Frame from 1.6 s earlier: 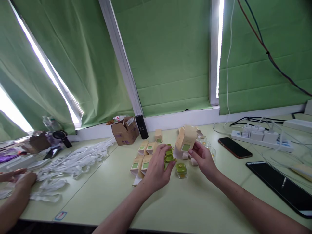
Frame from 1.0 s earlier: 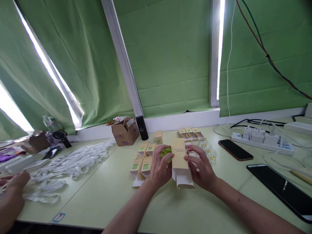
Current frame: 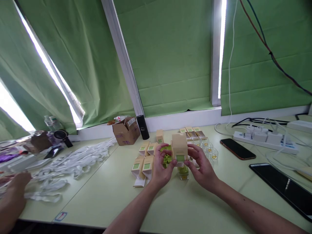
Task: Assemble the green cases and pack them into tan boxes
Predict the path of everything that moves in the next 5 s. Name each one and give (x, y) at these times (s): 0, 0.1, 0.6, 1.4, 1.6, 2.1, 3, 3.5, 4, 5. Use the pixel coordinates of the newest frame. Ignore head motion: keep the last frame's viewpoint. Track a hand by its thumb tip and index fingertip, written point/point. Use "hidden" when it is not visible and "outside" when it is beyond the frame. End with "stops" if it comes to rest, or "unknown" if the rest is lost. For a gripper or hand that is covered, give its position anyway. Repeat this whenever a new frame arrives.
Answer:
left hand: (175, 159)/(167, 146) (175, 158)/(167, 146) (172, 155)/(172, 149) (176, 159)/(175, 148) (176, 158)/(175, 148) (177, 158)/(176, 149) (179, 162)/(176, 148) (183, 167)/(175, 145) (177, 160)/(173, 146) (177, 158)/(173, 148)
right hand: (186, 161)/(187, 146) (186, 160)/(187, 146) (187, 159)/(182, 153) (187, 159)/(181, 151) (186, 159)/(182, 150) (185, 158)/(182, 150) (187, 156)/(183, 150) (186, 156)/(183, 150) (185, 160)/(180, 151) (184, 162)/(180, 152)

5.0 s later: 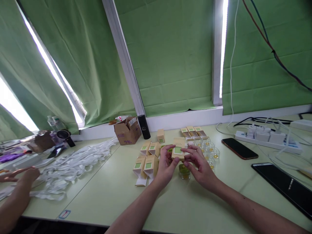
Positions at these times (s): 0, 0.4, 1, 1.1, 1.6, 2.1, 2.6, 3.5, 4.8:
tan cardboard box with green label: (179, 150) (179, 149) (179, 149) (178, 147) (178, 142) (173, 145) (169, 150) (180, 167) (180, 165)
green case in clear cover: (184, 172) (184, 172) (184, 172) (184, 172) (184, 172) (184, 172) (185, 170) (190, 166) (190, 147)
left hand: (179, 158)/(175, 147) (180, 158)/(175, 150) (179, 158)/(176, 152) (179, 157)/(175, 150) (175, 155)/(174, 144) (173, 154)/(167, 142) (171, 154)/(165, 146) (176, 168)/(173, 153) (172, 160)/(176, 149)
right hand: (185, 161)/(182, 152) (186, 159)/(182, 153) (187, 158)/(182, 154) (187, 158)/(181, 152) (186, 161)/(185, 143) (186, 168)/(181, 150) (187, 173)/(181, 163) (194, 171)/(190, 164) (192, 151)/(191, 142)

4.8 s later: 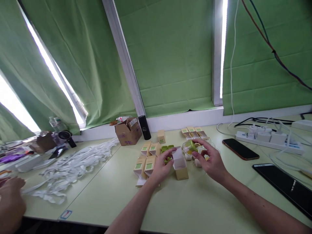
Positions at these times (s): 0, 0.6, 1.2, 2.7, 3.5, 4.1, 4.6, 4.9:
green case in clear cover: (191, 148) (187, 151) (187, 151) (182, 168) (182, 168) (182, 168) hidden hidden
left hand: (173, 161)/(177, 150) (173, 164)/(177, 150) (172, 166)/(177, 150) (171, 167)/(177, 150) (176, 165)/(177, 150) (179, 165)/(176, 153) stops
right hand: (192, 151)/(192, 142) (190, 155)/(187, 145) (191, 154)/(187, 145) (187, 159)/(186, 162) (188, 156)/(189, 154) (185, 158)/(188, 154) (183, 161)/(185, 153) (182, 162)/(184, 154)

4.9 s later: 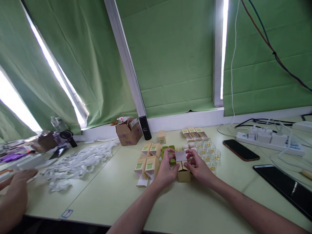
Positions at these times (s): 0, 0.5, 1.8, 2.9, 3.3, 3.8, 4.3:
left hand: (179, 166)/(175, 154) (179, 165)/(179, 161) (177, 171)/(179, 171) (171, 167)/(177, 165) (171, 166)/(177, 162) (173, 168)/(175, 170) (176, 163)/(177, 160)
right hand: (183, 162)/(185, 154) (184, 162)/(184, 157) (188, 168)/(188, 172) (192, 170)/(185, 162) (192, 170)/(186, 162) (194, 164)/(187, 157) (195, 161)/(190, 157)

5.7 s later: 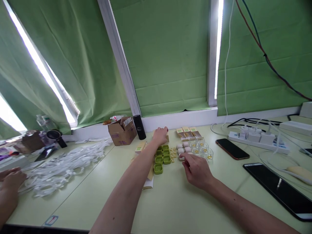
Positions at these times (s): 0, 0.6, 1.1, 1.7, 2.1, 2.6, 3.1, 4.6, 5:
green hinged case: (158, 168) (158, 168) (158, 168) (158, 168) (158, 168) (158, 168) (157, 171) (171, 160) (172, 161)
left hand: (164, 139)/(167, 132) (168, 146)/(169, 139) (169, 145)/(168, 137) (172, 140)/(168, 135) (173, 139)/(168, 133) (157, 133)/(160, 131) (156, 169)/(158, 169) (172, 163)/(173, 155) (171, 157)/(172, 162)
right hand: (186, 163)/(181, 158) (184, 165)/(178, 161) (183, 165)/(178, 161) (183, 166)/(178, 161) (183, 166)/(177, 162) (181, 170)/(179, 172) (181, 176)/(180, 181) (179, 166)/(179, 152) (178, 167)/(175, 154)

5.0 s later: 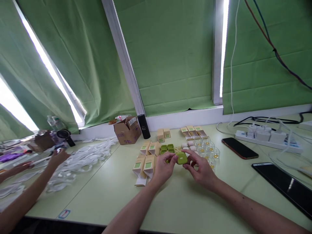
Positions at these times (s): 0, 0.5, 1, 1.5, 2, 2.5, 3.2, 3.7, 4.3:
green hinged case: (179, 159) (179, 157) (177, 158) (172, 153) (172, 153) (173, 153) (174, 152) (175, 157) (178, 159)
left hand: (177, 155)/(178, 160) (178, 162)/(180, 152) (179, 162)/(181, 150) (173, 154)/(170, 143) (173, 155)/(171, 144) (174, 155)/(171, 144) (176, 158)/(172, 146) (181, 163)/(177, 150) (184, 168)/(182, 154)
right hand: (184, 164)/(181, 152) (185, 161)/(184, 154) (185, 158)/(183, 154) (184, 169)/(178, 165) (183, 168)/(177, 165) (183, 168)/(178, 165) (186, 159)/(183, 161) (186, 157)/(185, 156) (190, 158)/(185, 158)

